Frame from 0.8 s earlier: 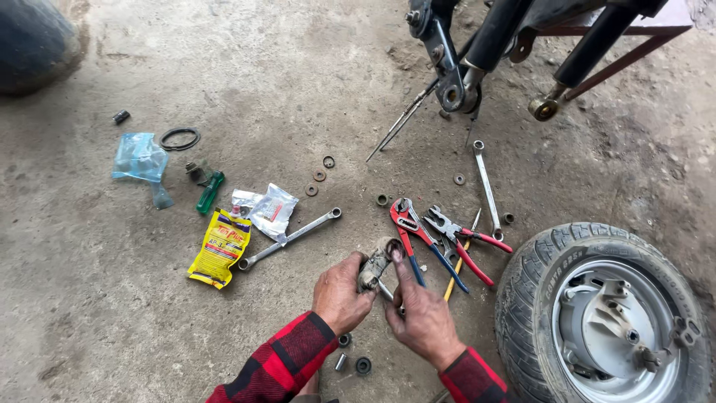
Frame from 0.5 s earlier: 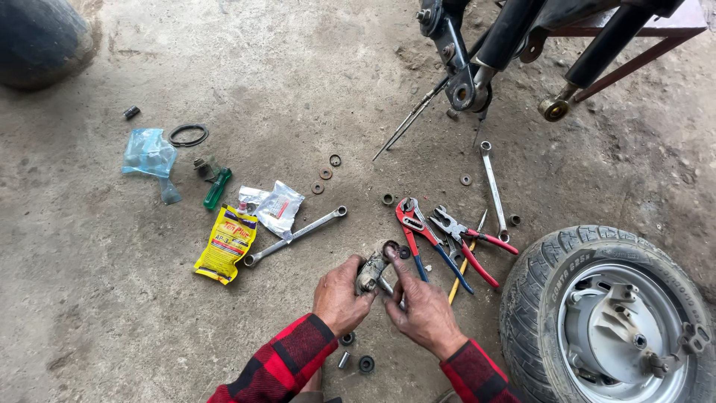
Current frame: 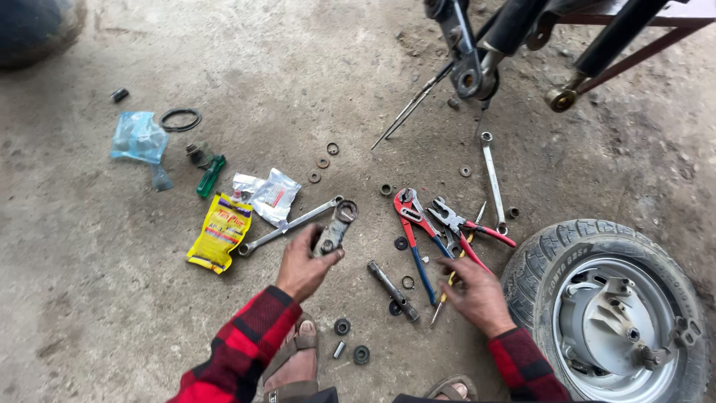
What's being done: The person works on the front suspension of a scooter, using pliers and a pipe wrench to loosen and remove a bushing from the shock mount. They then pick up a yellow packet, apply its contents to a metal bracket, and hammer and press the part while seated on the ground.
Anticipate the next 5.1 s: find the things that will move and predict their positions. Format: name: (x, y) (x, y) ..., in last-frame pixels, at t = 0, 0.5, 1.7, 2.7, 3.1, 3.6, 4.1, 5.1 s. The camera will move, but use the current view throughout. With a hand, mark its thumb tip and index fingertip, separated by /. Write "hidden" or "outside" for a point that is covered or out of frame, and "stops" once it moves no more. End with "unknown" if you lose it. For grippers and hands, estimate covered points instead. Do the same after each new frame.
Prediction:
metal link bracket: (336, 228) (301, 231) (367, 290) (365, 298) (352, 287) (336, 264) (339, 247) (340, 246)
black round bushing: (361, 355) (361, 355) (384, 279) (377, 296) (362, 282) (346, 255) (346, 237) (345, 238)
red-handled combination pliers: (464, 229) (464, 229) (464, 229) (464, 229) (464, 229) (464, 229) (464, 229) (381, 265)
tubular socket wrench: (394, 291) (394, 291) (394, 291) (394, 291) (394, 291) (368, 266) (348, 245) (348, 245)
left hand: (341, 254)/(332, 240) (307, 250)/(296, 237) (360, 314)/(356, 287) (370, 305)/(352, 304) (360, 286)/(346, 289) (342, 281)/(328, 266) (334, 268)/(329, 248) (342, 263)/(323, 250)
right hand: (441, 284)/(438, 261) (370, 355)/(362, 334) (388, 284)/(392, 273) (379, 306)/(388, 292) (396, 293)/(402, 275) (380, 283)/(385, 267) (437, 255)/(456, 215) (380, 285)/(376, 275)

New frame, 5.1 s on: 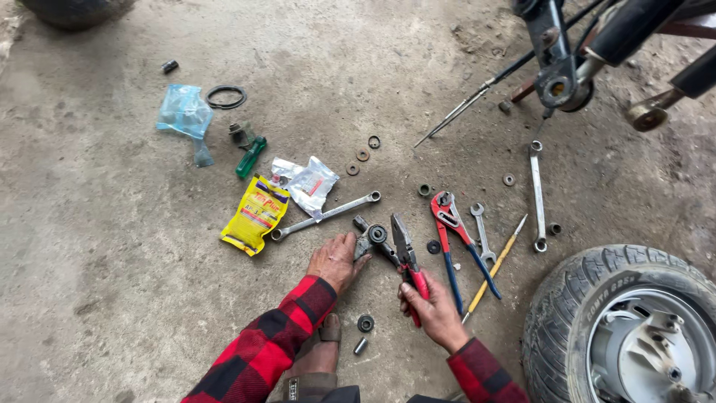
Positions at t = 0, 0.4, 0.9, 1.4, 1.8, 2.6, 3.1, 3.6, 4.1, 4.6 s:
metal link bracket: (369, 241) (372, 237) (374, 235) (369, 238) (364, 256) (367, 240) stops
black round bushing: (365, 324) (365, 324) (365, 324) (365, 324) (365, 324) (365, 322) (421, 276) (420, 241) (389, 229) (383, 230)
red-handled combination pliers: (411, 266) (398, 261) (410, 248) (481, 257) (489, 261) stops
left hand: (369, 259)/(351, 243) (371, 254)/(354, 238) (373, 254)/(357, 238) (370, 257)/(362, 239) (361, 252)/(366, 254) (363, 257)/(343, 248) (365, 257)/(343, 251) stops
right hand: (407, 286)/(403, 275) (394, 277)/(397, 275) (404, 271)/(414, 261) (475, 277)/(495, 262) (474, 289)/(489, 268) (368, 329)/(365, 315) (411, 278)/(403, 263) (411, 255)/(415, 238) (394, 242)/(386, 222) (386, 241)/(382, 228)

